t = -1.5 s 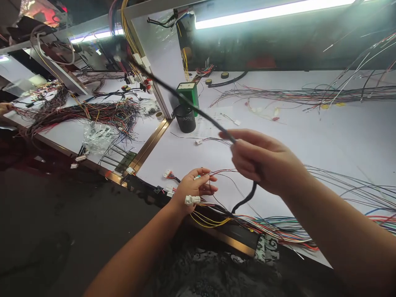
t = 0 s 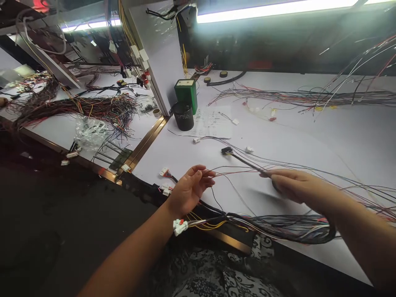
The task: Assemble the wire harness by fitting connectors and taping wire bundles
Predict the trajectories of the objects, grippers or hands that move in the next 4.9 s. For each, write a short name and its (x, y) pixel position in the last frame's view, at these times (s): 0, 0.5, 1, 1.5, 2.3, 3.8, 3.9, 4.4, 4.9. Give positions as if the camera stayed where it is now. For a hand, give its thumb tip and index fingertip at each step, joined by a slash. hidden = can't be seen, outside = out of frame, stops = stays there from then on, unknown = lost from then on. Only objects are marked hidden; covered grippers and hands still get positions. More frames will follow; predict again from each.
wire harness with black taped branches and connectors: (228, 217) (222, 218) (217, 212) (220, 213) (219, 209) (224, 198) (224, 198) (224, 195) (227, 190)
left hand: (200, 170)/(203, 168) (215, 152)/(222, 150) (143, 150)/(147, 157) (192, 195)/(196, 180) (218, 171)/(219, 168) (185, 188)/(190, 182) (188, 192)/(192, 187) (235, 241)/(251, 254) unknown
right hand: (267, 175)/(259, 177) (253, 162)/(237, 146) (279, 166)/(273, 151) (255, 204)/(251, 200) (224, 213)/(217, 215) (224, 180)/(213, 179) (224, 181)/(212, 180) (224, 182)/(207, 168) (224, 173)/(219, 155)

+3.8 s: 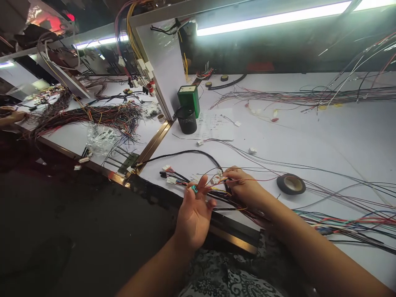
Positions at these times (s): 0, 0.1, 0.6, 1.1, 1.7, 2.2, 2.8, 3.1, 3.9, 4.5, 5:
wire harness with black taped branches and connectors: (229, 198) (229, 198) (230, 195) (232, 191) (235, 188) (234, 197) (232, 197) (232, 195) (229, 199) (224, 199) (225, 199)
left hand: (191, 188)/(195, 183) (194, 192)/(198, 187) (241, 238)/(257, 251) unknown
right hand: (229, 181)/(219, 180) (229, 181)/(217, 181) (229, 183)/(212, 170) (229, 174)/(223, 156) (263, 214)/(254, 211) (247, 190)/(237, 188) (249, 188)/(239, 184) unknown

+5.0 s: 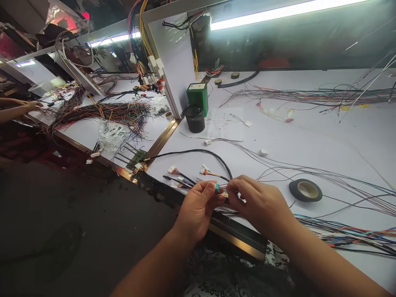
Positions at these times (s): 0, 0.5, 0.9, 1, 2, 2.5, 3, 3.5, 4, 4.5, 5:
wire harness with black taped branches and connectors: (233, 202) (240, 200) (243, 199) (242, 199) (242, 204) (243, 206) (245, 203) (244, 206) stops
left hand: (213, 184)/(214, 185) (213, 190)/(217, 191) (215, 190)/(220, 192) (216, 190)/(221, 192) (240, 199)/(240, 186) (242, 198)/(245, 199) (240, 204)/(242, 190) (240, 202)/(243, 191) (238, 204)/(240, 190) stops
right hand: (230, 190)/(231, 195) (223, 201)/(223, 201) (227, 202)/(227, 203) (226, 204)/(226, 203) (292, 214)/(294, 214) (288, 219)/(298, 227) (296, 209)/(295, 214) unknown

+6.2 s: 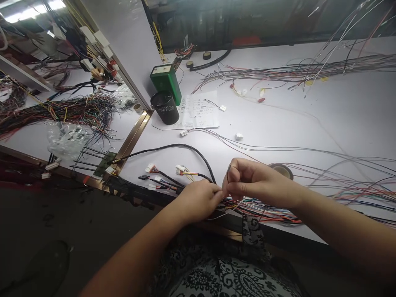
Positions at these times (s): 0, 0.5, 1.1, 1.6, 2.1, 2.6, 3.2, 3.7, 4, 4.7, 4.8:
wire harness with black taped branches and connectors: (222, 200) (223, 200) (225, 202) (224, 202) (223, 202) (225, 205) (215, 205) (211, 203) (213, 204) stops
left hand: (225, 195)/(221, 202) (222, 202)/(223, 180) (223, 199)/(222, 198) (223, 199)/(224, 198) (223, 198)/(222, 198) (224, 195)/(221, 191) (196, 196)/(195, 204) (188, 203)/(192, 196) (189, 201)/(193, 196) (195, 208)/(196, 201) (195, 208)/(197, 201)
right hand: (229, 187)/(239, 181) (232, 197)/(232, 203) (235, 177)/(228, 173) (234, 179)/(229, 181) (239, 195)/(224, 197) (235, 248)/(230, 256) (214, 215)/(212, 220) (203, 202)/(203, 206) (203, 206)/(206, 210) (203, 208)/(206, 213) (203, 209)/(205, 214)

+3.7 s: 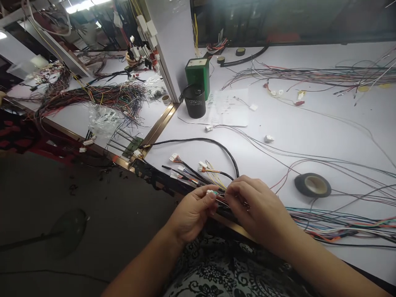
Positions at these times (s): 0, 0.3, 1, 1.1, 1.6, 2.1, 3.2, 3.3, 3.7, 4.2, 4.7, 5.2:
wire harness with black taped branches and connectors: (238, 198) (239, 200) (240, 201) (241, 201) (242, 199) (242, 189) (243, 187) (242, 187) (243, 190) stops
left hand: (214, 194)/(217, 188) (214, 192)/(217, 189) (221, 200)/(221, 194) (221, 199)/(221, 194) (222, 196)/(223, 192) (231, 171)/(232, 165) (226, 144)/(225, 145) (224, 143)/(224, 146) (221, 144)/(221, 148) (224, 149)/(221, 155) (217, 166)/(222, 173) (213, 165)/(216, 175)
right hand: (231, 195)/(230, 199) (230, 199)/(231, 204) (229, 202)/(230, 207) (228, 202)/(229, 207) (231, 200)/(232, 205) (236, 187)/(239, 193) (236, 182)/(235, 188) (237, 183)/(238, 190) (241, 190)/(246, 196) (245, 180)/(240, 177) (236, 182)/(231, 184) (235, 185)/(233, 187)

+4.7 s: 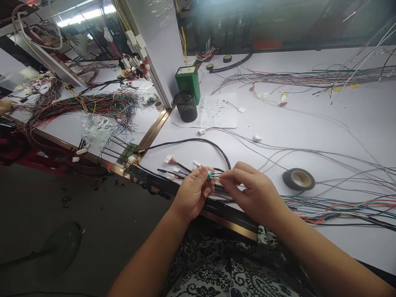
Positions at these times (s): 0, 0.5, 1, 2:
left hand: (207, 167)/(214, 173) (204, 166)/(208, 176) (212, 171)/(213, 186) (217, 174)/(217, 187)

